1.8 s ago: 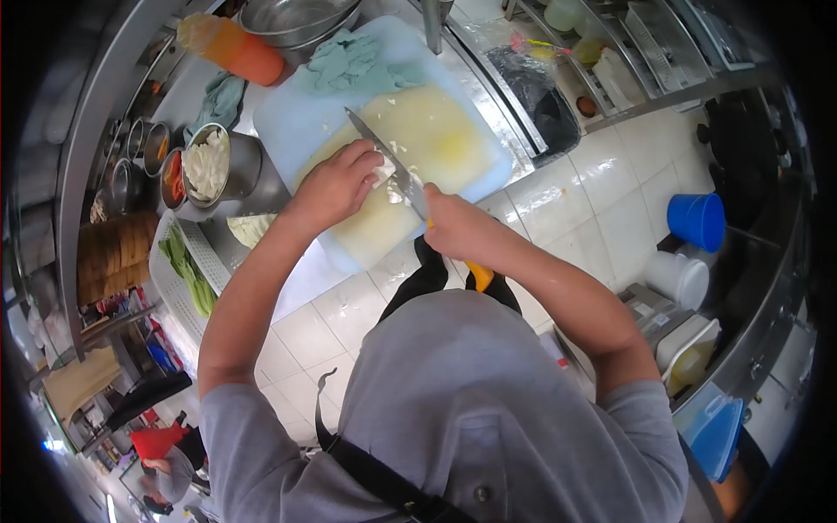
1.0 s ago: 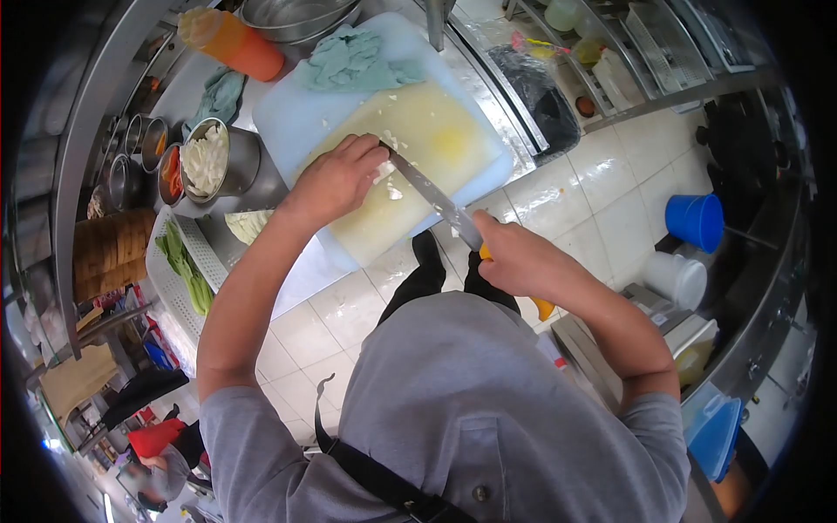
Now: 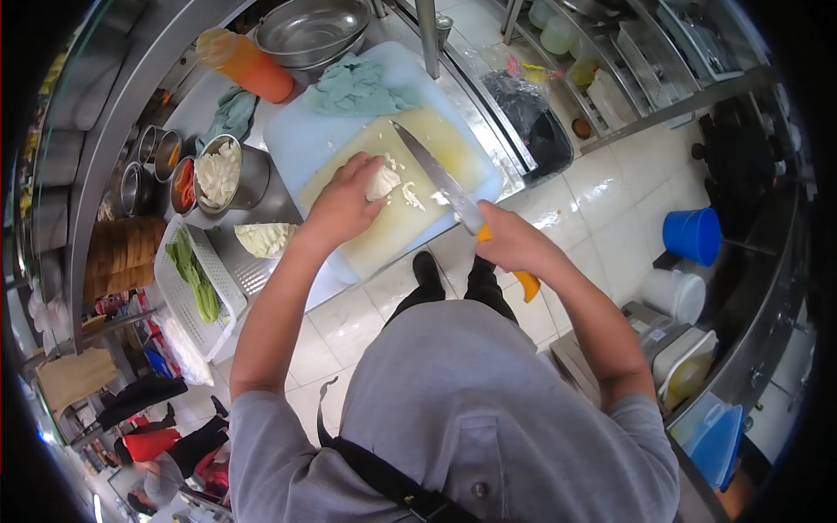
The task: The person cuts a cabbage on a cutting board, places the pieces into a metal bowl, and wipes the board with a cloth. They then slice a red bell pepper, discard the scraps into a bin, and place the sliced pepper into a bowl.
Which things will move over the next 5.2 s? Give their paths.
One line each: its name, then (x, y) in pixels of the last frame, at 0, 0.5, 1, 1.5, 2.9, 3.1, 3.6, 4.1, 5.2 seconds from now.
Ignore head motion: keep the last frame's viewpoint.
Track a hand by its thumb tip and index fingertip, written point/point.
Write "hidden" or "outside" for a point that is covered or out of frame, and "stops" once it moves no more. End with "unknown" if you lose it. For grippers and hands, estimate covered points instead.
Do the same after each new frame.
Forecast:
knife with yellow handle: (458, 200) (412, 200) (391, 179) (423, 177) (467, 190) (467, 193) (466, 195) (461, 188) (459, 179)
bunch of cut cabbage: (382, 182) (357, 165) (220, 161) hidden hidden hidden hidden hidden hidden
metal pot of chopped cabbage: (232, 175) (232, 175) (232, 175) (232, 175) (232, 175) (232, 175) (232, 175) (232, 175) (198, 188)
left hand: (378, 199)/(378, 159) (361, 179)/(351, 150) (242, 152)/(230, 140) (348, 179)/(349, 162) (373, 193)/(370, 184) (395, 181)/(393, 175) (421, 132)/(420, 130) (231, 157)/(216, 157) (216, 218)/(194, 224)
right hand: (485, 245)/(484, 225) (443, 244)/(422, 214) (413, 218)/(404, 188) (441, 224)/(434, 196) (485, 239)/(479, 216) (488, 243)/(481, 218) (484, 238)/(476, 214) (485, 236)/(477, 213) (478, 226)/(471, 205)

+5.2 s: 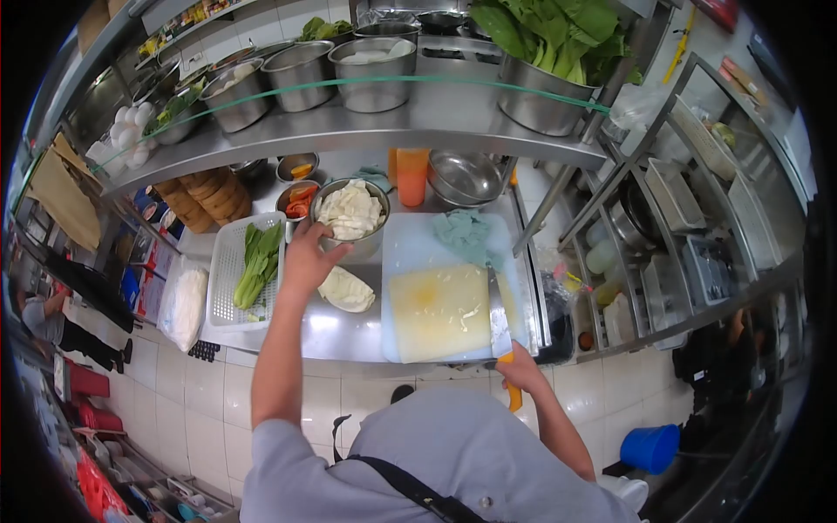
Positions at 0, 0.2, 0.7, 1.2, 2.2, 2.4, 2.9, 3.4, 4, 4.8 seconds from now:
knife with yellow handle: (501, 329) (500, 328) (499, 326) (496, 329) (446, 341) (464, 338) (557, 338) (585, 337) (610, 379) (625, 338)
metal pot of chopped cabbage: (351, 217) (359, 213) (476, 38) (479, 26) hidden hidden hidden hidden hidden hidden
cabbage wedge: (347, 290) (347, 290) (347, 290) (347, 290) (347, 290) (353, 291) (358, 288) (435, 288) (684, 233) hidden
left hand: (346, 246)/(324, 235) (330, 246)/(303, 227) (457, 31)/(400, 25) (497, 17)/(453, 7) (353, 284)/(344, 257) (347, 309)/(338, 265) (344, 306)/(360, 270) (430, 270)/(434, 265) (683, 202)/(687, 210) (613, 327)/(609, 327)
right hand: (499, 365)/(499, 350) (499, 362)/(499, 346) (500, 362)/(499, 346) (496, 361)/(497, 344) (463, 366)/(467, 357) (472, 363)/(475, 358) (554, 357)/(561, 354) (577, 354)/(581, 353) (606, 395)/(603, 397) (624, 346)/(622, 346)

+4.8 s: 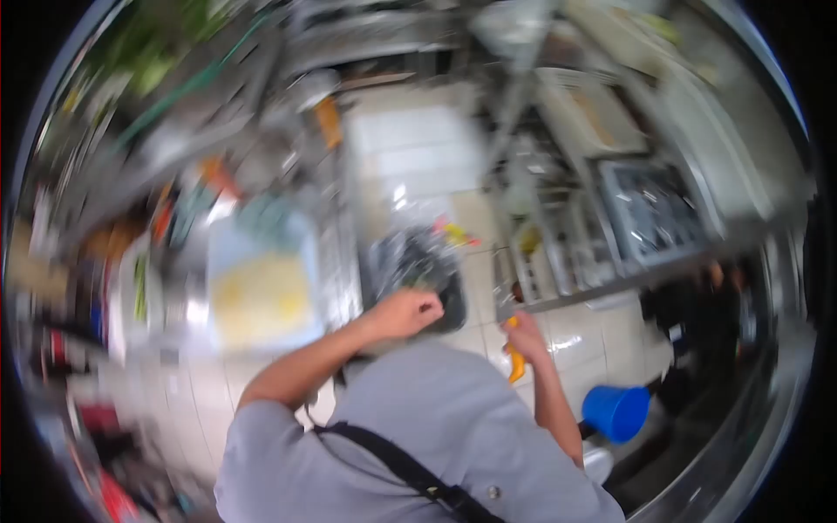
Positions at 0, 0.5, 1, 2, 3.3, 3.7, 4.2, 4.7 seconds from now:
knife with yellow handle: (507, 311) (451, 285) (438, 311) (465, 306) (391, 324) (258, 291) (252, 297) (247, 299)
left hand: (439, 314)/(437, 312) (258, 303)/(244, 293) (197, 286)/(195, 279) (454, 314)/(473, 294) (222, 284)/(219, 285) (148, 327)/(149, 338) (123, 325)/(114, 335) (172, 238)/(170, 228)
right hand: (502, 323)/(506, 320) (459, 311)/(460, 310) (440, 340)/(445, 338) (481, 322)/(478, 307) (410, 345)/(410, 330) (284, 309)/(278, 295) (269, 315)/(267, 301) (262, 326)/(264, 310)

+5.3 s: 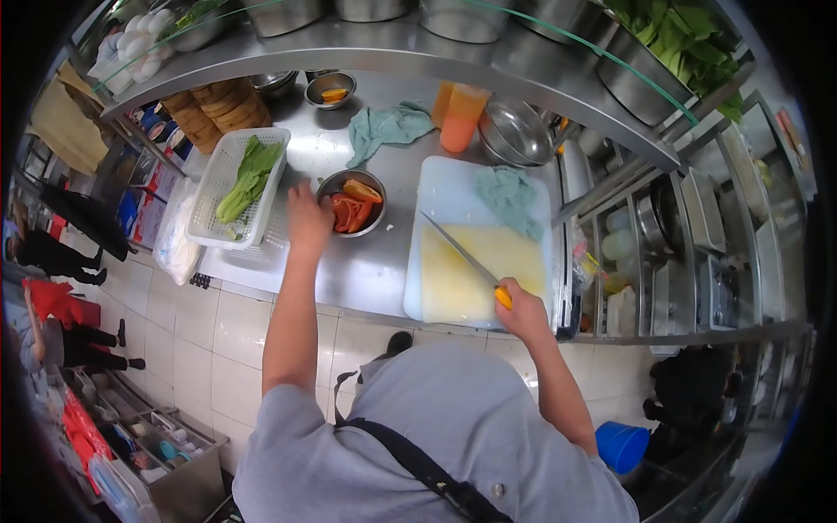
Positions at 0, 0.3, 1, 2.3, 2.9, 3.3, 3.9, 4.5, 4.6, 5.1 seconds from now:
knife with yellow handle: (479, 268) (481, 266) (500, 272) (596, 334) (601, 354) (608, 350) (602, 337) (601, 330) (602, 322) (581, 276)
small steel bowl: (351, 203) (356, 187) (330, 207) (310, 263) stops
teal cloth: (509, 197) (509, 197) (509, 197) (525, 183) (564, 260) (615, 282) (489, 244) (522, 244) (537, 257) (515, 242)
left hand: (321, 196)/(311, 186) (330, 184)/(323, 176) (297, 202)/(295, 191) (530, 183)/(526, 154) (560, 266)/(572, 253) (628, 278)/(619, 268) (524, 256)/(523, 234) (542, 233)/(571, 241) (553, 247)/(573, 258) (507, 245)/(501, 226)
right hand: (499, 299)/(503, 283) (500, 300)/(506, 285) (508, 296)/(514, 283) (582, 363)/(586, 355) (587, 379)/(590, 373) (592, 375)/(594, 369) (590, 365)/(592, 359) (590, 365)/(597, 354) (596, 357)/(605, 342) (584, 320)/(597, 300)

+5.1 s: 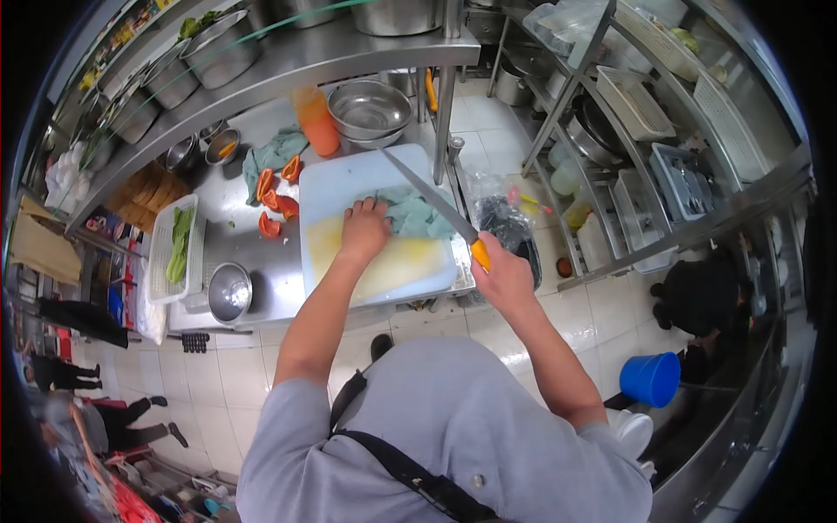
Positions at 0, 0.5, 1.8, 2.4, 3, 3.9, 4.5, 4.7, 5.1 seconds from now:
knife with yellow handle: (451, 216) (441, 211) (433, 271) (427, 267) (387, 269) (391, 266) (422, 271) stops
teal cloth: (412, 212) (388, 185) (346, 168) stops
red bell pepper piece: (271, 200) (271, 200) (268, 200) (355, 233) (376, 240) (352, 232) (347, 240) stops
left hand: (385, 216)/(376, 202) (357, 172)/(366, 164) (258, 225)/(257, 209) (344, 244)/(344, 233) (368, 250)/(368, 242) (346, 235)/(344, 223) (249, 204)/(245, 194) (220, 178)/(214, 168) (191, 165)/(187, 162)
right hand: (477, 260)/(483, 233) (446, 253)/(454, 227) (444, 310)/(449, 306) (434, 303)/(442, 265) (413, 325)/(407, 282) (411, 314)/(410, 278) (433, 310)/(437, 278) (428, 312)/(434, 278) (416, 319)/(430, 287)

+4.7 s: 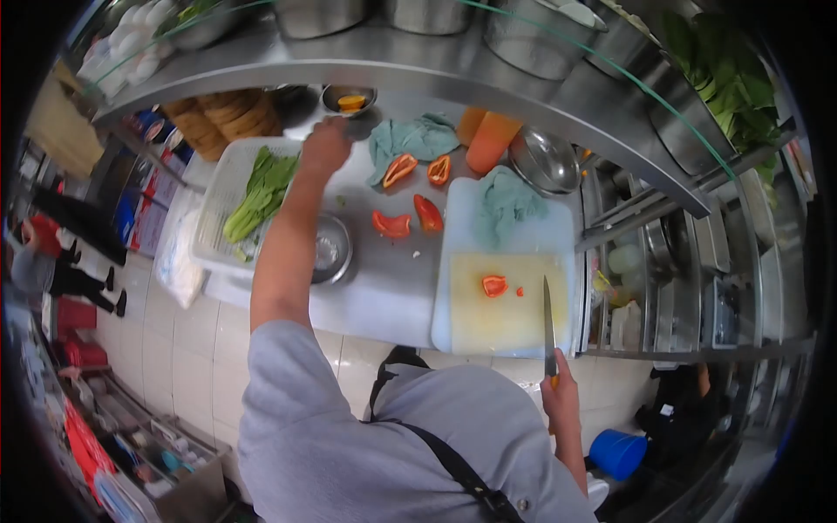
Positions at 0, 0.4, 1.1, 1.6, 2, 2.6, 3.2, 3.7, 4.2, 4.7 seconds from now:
knife with yellow handle: (549, 340) (545, 337) (543, 338) (540, 341) (551, 349) (527, 348) (528, 329) (515, 315) (551, 347) (529, 342)
small steel bowl: hidden hidden hidden (413, 230) (418, 213) stops
red bell pepper piece: (493, 285) (493, 285) (493, 285) (493, 285) (493, 285) (498, 284) (502, 285) (504, 283) (511, 289) (491, 290)
left hand: (347, 138)/(341, 122) (293, 98)/(287, 91) (289, 99)/(287, 92) (406, 263)/(406, 260) (473, 284)/(488, 272) (494, 296)/(497, 288) (497, 296)/(501, 290) (493, 297)/(501, 290) (512, 290)/(517, 280) (481, 278)/(482, 262)
right hand: (548, 379)/(560, 349) (536, 383)/(554, 357) (530, 374)/(548, 351) (535, 376)/(548, 349) (549, 384)/(560, 353) (530, 388)/(535, 357) (535, 388)/(541, 348) (518, 373)/(525, 335) (547, 384)/(558, 354) (534, 377)/(538, 346)

